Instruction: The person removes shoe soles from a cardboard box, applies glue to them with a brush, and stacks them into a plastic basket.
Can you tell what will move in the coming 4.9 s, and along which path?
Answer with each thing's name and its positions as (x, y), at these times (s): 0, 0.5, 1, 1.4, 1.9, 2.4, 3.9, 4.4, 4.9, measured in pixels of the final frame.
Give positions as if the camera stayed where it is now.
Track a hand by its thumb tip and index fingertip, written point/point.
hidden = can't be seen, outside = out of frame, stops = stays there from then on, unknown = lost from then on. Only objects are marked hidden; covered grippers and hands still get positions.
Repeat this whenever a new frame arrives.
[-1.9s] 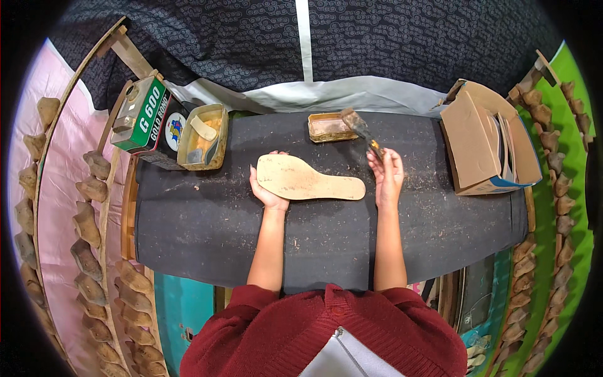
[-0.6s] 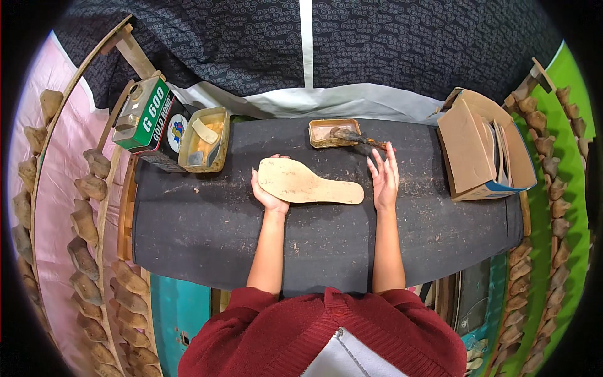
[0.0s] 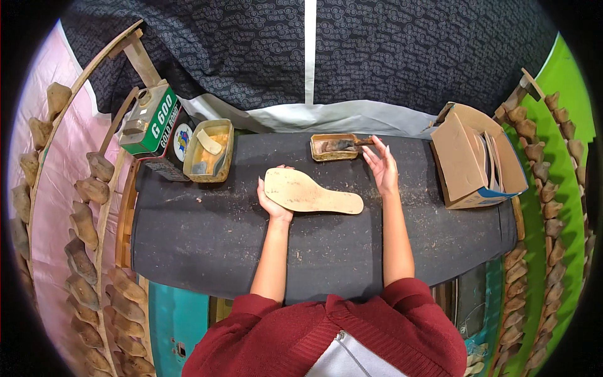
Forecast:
tan shoe sole: (312, 195) (312, 194) (319, 199) (332, 217) (366, 283) (335, 343) outside outside outside
left hand: (259, 179)/(281, 166) (260, 177)/(282, 165) (262, 179)/(281, 166) (282, 178)/(309, 171) (291, 277)/(326, 264) (265, 363)/(290, 345) outside outside outside
right hand: (387, 148)/(377, 138) (388, 160)/(379, 151) (386, 211)/(373, 199) (396, 236)/(381, 224) (424, 278)/(409, 269) (391, 321)/(377, 311) outside/(254, 369) outside/(279, 370) (338, 350)/(331, 339)

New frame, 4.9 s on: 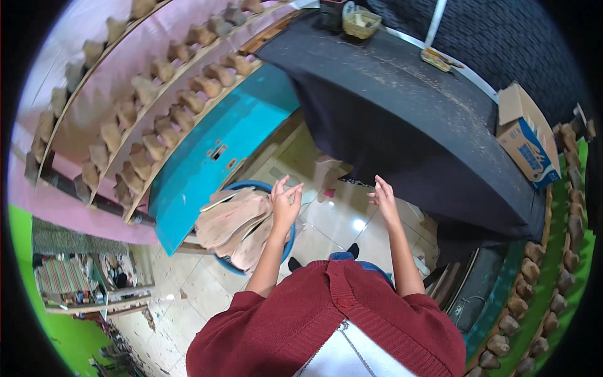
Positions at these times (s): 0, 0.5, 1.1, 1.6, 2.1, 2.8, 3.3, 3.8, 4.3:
tan shoe sole: hidden hidden hidden hidden hidden (515, 133) (532, 112) (547, 105) (547, 102)
left hand: (300, 190)/(301, 185) (420, 164)/(412, 166) (501, 148)/(505, 135) (526, 112)/(529, 106) (536, 118)/(537, 118) (526, 123)/(527, 123) (537, 104)/(538, 103) (544, 87)/(546, 88) (536, 79)/(538, 80)
right hand: (378, 184)/(376, 176) (465, 186)/(464, 177) (521, 192)/(521, 186) (538, 159)/(545, 155) (533, 160)/(538, 156) (530, 160)/(532, 154) stops

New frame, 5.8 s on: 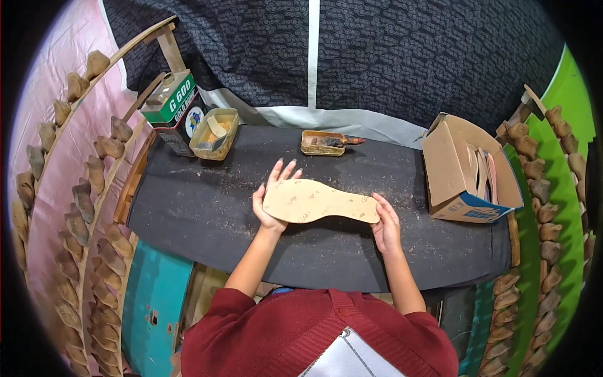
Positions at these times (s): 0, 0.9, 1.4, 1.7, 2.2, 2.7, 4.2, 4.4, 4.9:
glue brush: (340, 141) (340, 141) (329, 137) (324, 128) (337, 123) (312, 159) (310, 181) (326, 172) (307, 177)
tan shoe sole: (320, 202) (312, 194) (301, 190) (306, 190) (309, 193) (313, 196) stops
left hand: (261, 184)/(283, 161) (264, 174)/(288, 162) (255, 172)/(278, 159) (259, 170)/(283, 159) (262, 171)/(287, 159) (269, 172)/(294, 161) (270, 170)/(297, 158) unknown
right hand: (380, 206)/(375, 195) (369, 150)/(367, 151) (347, 123)/(345, 126) (328, 115)/(328, 119) (364, 107)/(359, 111) (344, 142)/(339, 146) (333, 177)/(330, 179) (357, 160)/(353, 164) (339, 164)/(338, 168)

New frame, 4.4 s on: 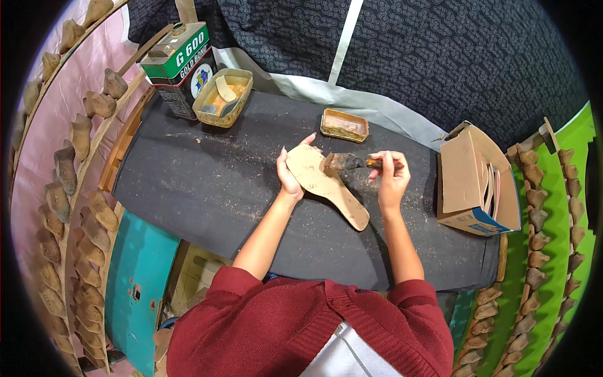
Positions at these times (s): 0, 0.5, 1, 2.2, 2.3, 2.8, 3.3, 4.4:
glue brush: (356, 162) (337, 166) (344, 179) (361, 195) (371, 204) (354, 172) (362, 195) (382, 219)
right hand: (387, 154)/(381, 158) (369, 156)/(366, 159) (372, 162)/(366, 171) (388, 180)/(383, 188) (393, 188)/(390, 197) (392, 175)/(385, 175) (388, 191)/(384, 194) (400, 221)/(399, 225)

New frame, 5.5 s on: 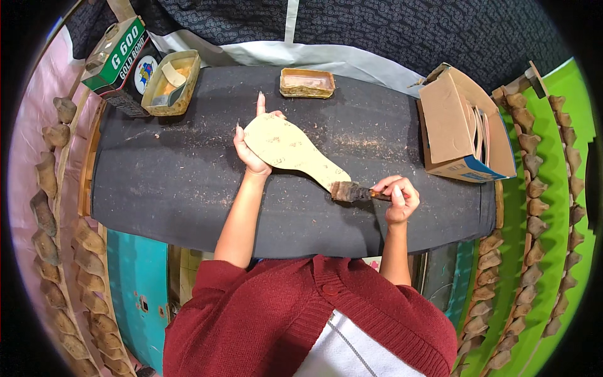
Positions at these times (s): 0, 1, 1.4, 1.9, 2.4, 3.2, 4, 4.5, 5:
glue brush: (362, 193) (363, 166) (367, 174) (367, 133) (327, 80) (321, 79) stops
tan shoe sole: hidden hidden (296, 154) (291, 152) (286, 148) (288, 146) (345, 195) (332, 295) (266, 343)
right hand: (395, 185)/(389, 193) (403, 161)/(392, 166) (405, 164)/(395, 171) (412, 124)/(398, 128) (365, 78)/(348, 81) (377, 109)/(355, 111) (416, 225)/(390, 212) (403, 276)/(381, 267) (323, 312)/(303, 307)

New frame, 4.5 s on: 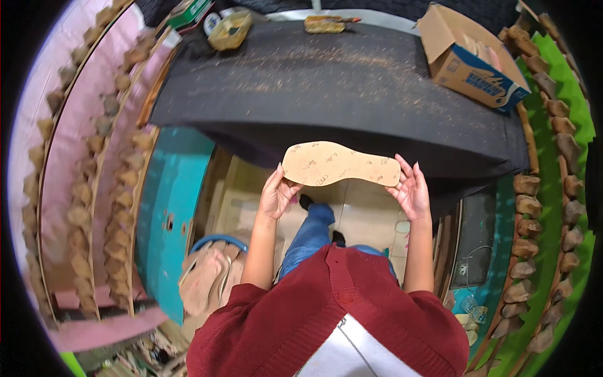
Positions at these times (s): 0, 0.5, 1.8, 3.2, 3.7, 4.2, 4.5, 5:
tan shoe sole: (340, 165) (269, 227) (193, 275) (195, 282) (197, 283) (197, 283) (197, 283) hidden
left hand: (277, 168)/(292, 161) (226, 251)/(231, 243) (177, 298)/(184, 293) (195, 292)/(187, 286) (257, 252)/(244, 236) (353, 200)/(342, 180) (395, 172)/(388, 153) (432, 98)/(429, 78)
right hand: (418, 163)/(395, 156) (331, 191)/(314, 193) (207, 255)/(217, 246) (231, 261)/(235, 241) unknown

